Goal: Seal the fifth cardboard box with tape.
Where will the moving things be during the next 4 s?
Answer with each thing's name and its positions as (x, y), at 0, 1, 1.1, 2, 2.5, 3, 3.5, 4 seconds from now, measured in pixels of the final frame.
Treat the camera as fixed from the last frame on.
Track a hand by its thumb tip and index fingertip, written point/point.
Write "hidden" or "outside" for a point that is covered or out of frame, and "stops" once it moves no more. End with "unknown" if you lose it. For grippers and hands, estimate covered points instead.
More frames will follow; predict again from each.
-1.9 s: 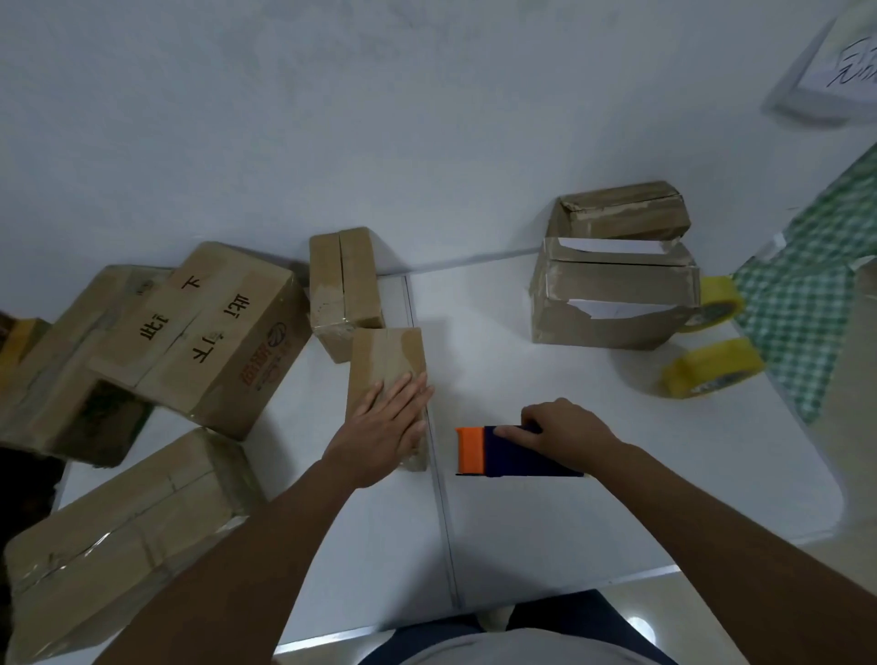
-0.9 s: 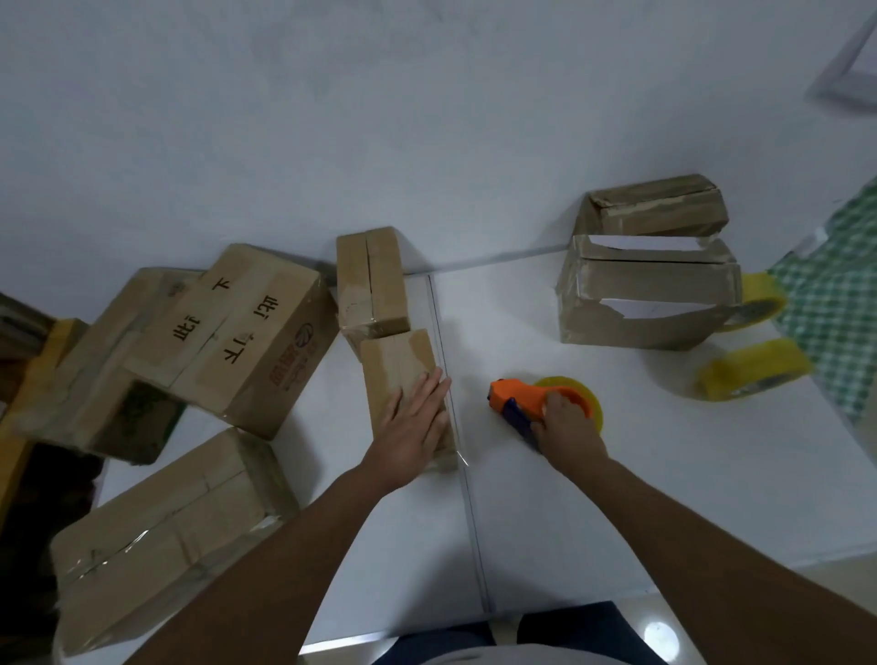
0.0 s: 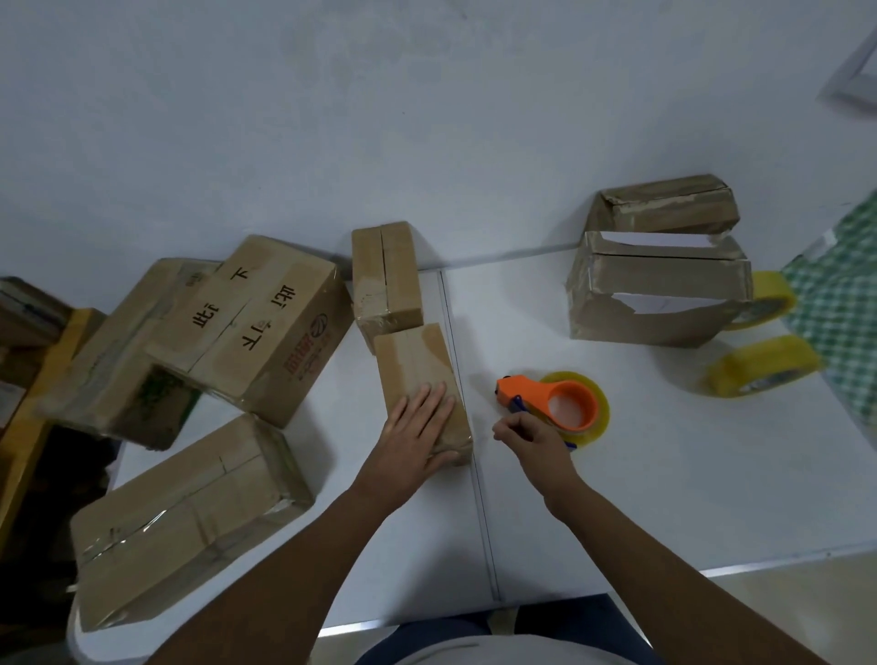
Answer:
left hand: (458, 448)/(448, 396) (451, 455)/(448, 398) (450, 454)/(447, 398) (451, 454)/(448, 399) (351, 401)/(365, 395) (376, 456)/(383, 452) (387, 437)/(395, 440) (378, 446)/(391, 443)
right hand: (496, 428)/(495, 436) (472, 415)/(470, 425) (472, 414)/(467, 424) (470, 415)/(464, 429) (404, 446)/(404, 392) (397, 454)/(419, 401) (396, 447)/(418, 399) (401, 456)/(421, 399)

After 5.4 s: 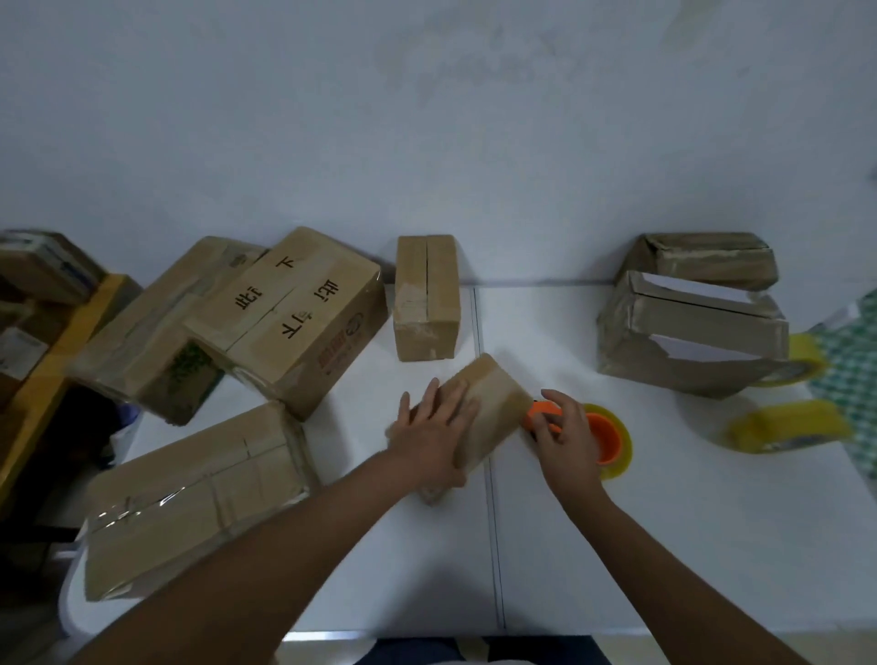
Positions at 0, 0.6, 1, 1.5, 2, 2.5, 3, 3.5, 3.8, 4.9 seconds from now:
small narrow cardboard box: (460, 422) (432, 423) (441, 411) (450, 407) (460, 392) stops
orange and blue tape dispenser: (581, 437) (581, 437) (577, 436) (568, 428) (580, 432) (569, 440) (559, 442) (574, 454) (567, 459) (592, 436)
left hand: (467, 468)/(476, 394) (456, 487)/(446, 418) (437, 478)/(448, 421) (432, 460)/(448, 425) (495, 395)/(508, 409) (501, 408)/(507, 406) (482, 405)/(494, 412) (408, 427)/(415, 427) (405, 429)/(410, 432) (431, 427)/(407, 443)
right hand: (538, 412)/(541, 391) (499, 461)/(485, 456) (563, 457)/(575, 441) (586, 435)/(581, 428) (593, 394)/(590, 422) (573, 395)/(572, 414) (548, 403)/(565, 423) (557, 412)/(584, 443) (546, 418)/(578, 439) (562, 402)/(595, 423)

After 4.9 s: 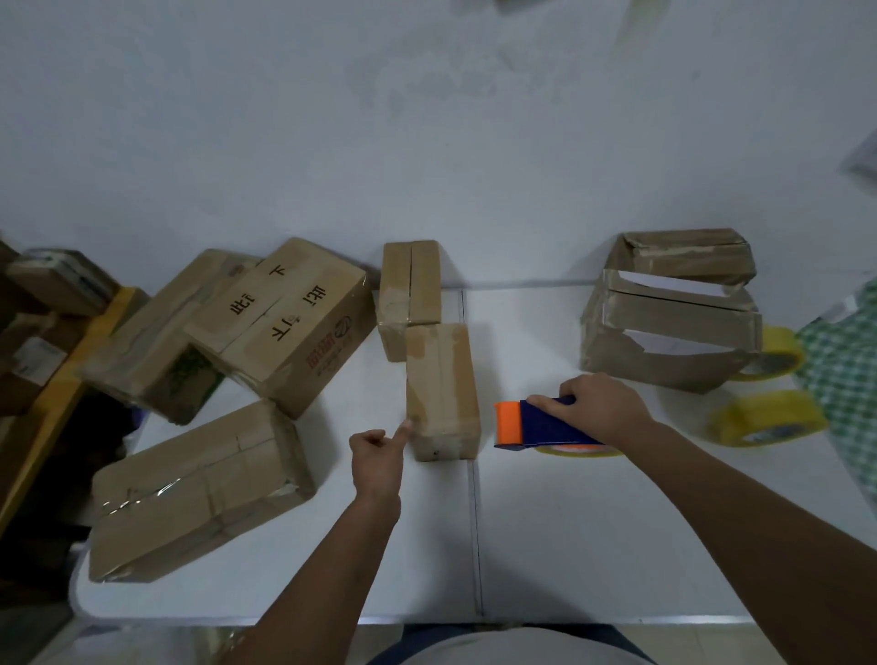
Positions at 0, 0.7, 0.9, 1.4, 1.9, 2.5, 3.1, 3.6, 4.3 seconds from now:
small narrow cardboard box: (441, 391) (441, 391) (441, 391) (441, 391) (438, 387) (435, 386) (423, 385) (406, 413) (406, 417)
orange and blue tape dispenser: (558, 426) (541, 437) (537, 432) (535, 436) (536, 450) (550, 450) (549, 409) (521, 421) (521, 421)
left hand: (408, 421)/(386, 437) (409, 423)/(385, 431) (413, 417)/(392, 440) (368, 414)/(352, 405) (460, 416)/(472, 389) (462, 415)/(475, 383) (459, 413)/(464, 379) (430, 433)/(442, 406) (439, 475)/(442, 409)
right hand: (530, 395)/(565, 415) (520, 406)/(556, 429) (514, 402)/(552, 421) (512, 406)/(555, 430) (516, 418)/(547, 443) (536, 426)/(557, 439) (550, 399)/(569, 403) (465, 440)/(455, 446) (465, 448)/(462, 459)

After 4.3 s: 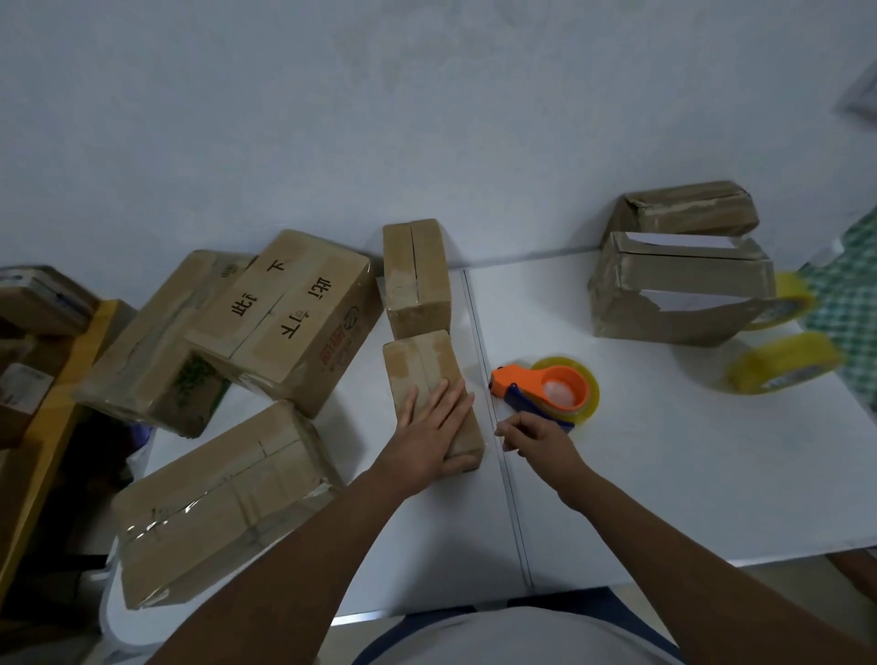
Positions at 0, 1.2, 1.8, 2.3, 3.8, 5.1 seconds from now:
small narrow cardboard box: (432, 402) (428, 402) (426, 400) (435, 404) (438, 402) (369, 390)
left hand: (478, 456)/(470, 389) (468, 461)/(456, 397) (470, 460)/(456, 400) (387, 389)/(395, 375) (379, 449)/(392, 453) (386, 437)/(396, 370)
right hand: (501, 425)/(498, 437) (475, 419)/(475, 429) (470, 446)/(483, 433) (441, 465)/(433, 418) (429, 464)/(428, 417) (422, 384)/(420, 386)

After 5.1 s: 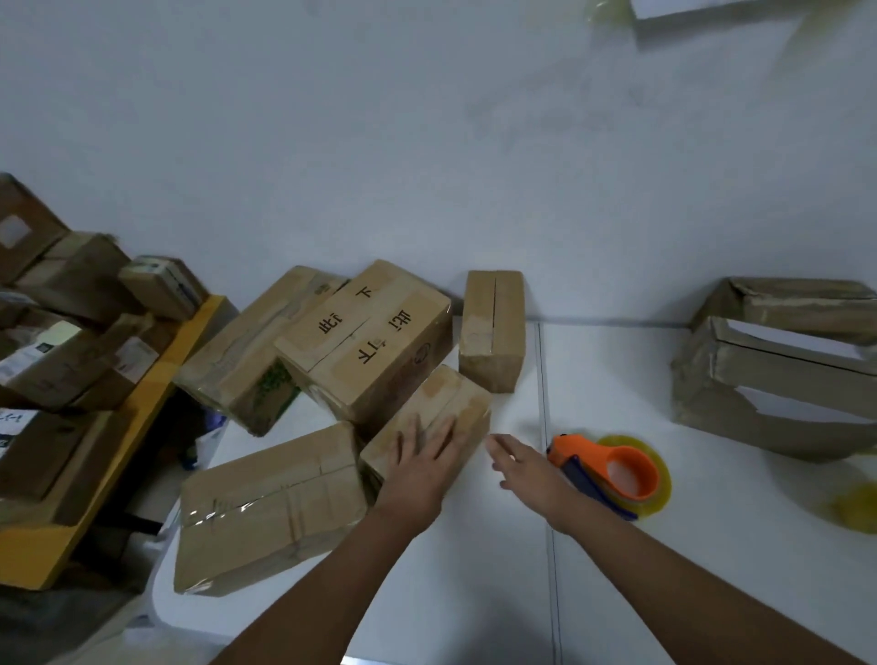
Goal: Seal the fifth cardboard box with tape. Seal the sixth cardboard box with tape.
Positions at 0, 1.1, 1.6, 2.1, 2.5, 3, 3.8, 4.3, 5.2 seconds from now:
orange and blue tape dispenser: (610, 473) (610, 473) (610, 473) (610, 473) (610, 473) (610, 473) (650, 441) (642, 456) (633, 464)
cardboard box with white label strips: (777, 388) (749, 360) (633, 369) (542, 477) (566, 567) (531, 535) (545, 526) (618, 510) (611, 509)
left hand: (437, 483)/(459, 418) (690, 341)/(682, 332) (566, 339)/(558, 324) (468, 446)/(452, 440) (511, 544)/(489, 536) (492, 534)/(497, 489) (517, 572)/(516, 495) (591, 529)/(592, 460) (556, 428)/(560, 440)
right hand: (484, 439)/(479, 438) (838, 340)/(847, 336) (723, 342)/(735, 326) (634, 460)/(646, 439) (653, 544)/(668, 529) (644, 514)/(635, 496) (655, 450)/(654, 449) (644, 419)/(656, 454) (628, 424)/(630, 435)

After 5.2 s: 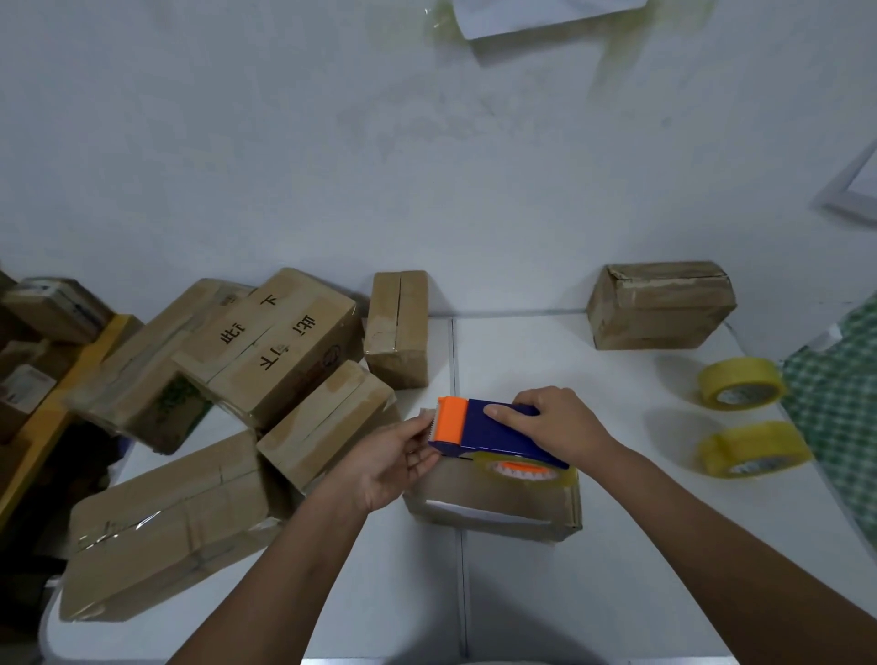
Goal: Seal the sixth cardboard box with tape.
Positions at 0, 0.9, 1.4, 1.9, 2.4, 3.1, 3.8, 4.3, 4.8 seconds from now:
orange and blue tape dispenser: (503, 437) (503, 438) (533, 438) (532, 443) (519, 445) (515, 444) (513, 444) (517, 443) (518, 450)
left hand: (434, 412)/(443, 423) (433, 426)/(445, 435) (432, 414)/(434, 428) (375, 428)/(374, 430) (381, 435)/(377, 441) (410, 458)/(414, 463) (447, 474)/(418, 423) (457, 502)/(444, 401) (457, 508)/(458, 410)
right hand: (489, 401)/(501, 411) (484, 404)/(495, 406) (510, 402)/(525, 410) (503, 410)/(522, 417) (488, 413)/(517, 420) (486, 410)/(514, 412) (484, 409)/(512, 412) (482, 412)/(514, 417) (477, 419)/(507, 427)

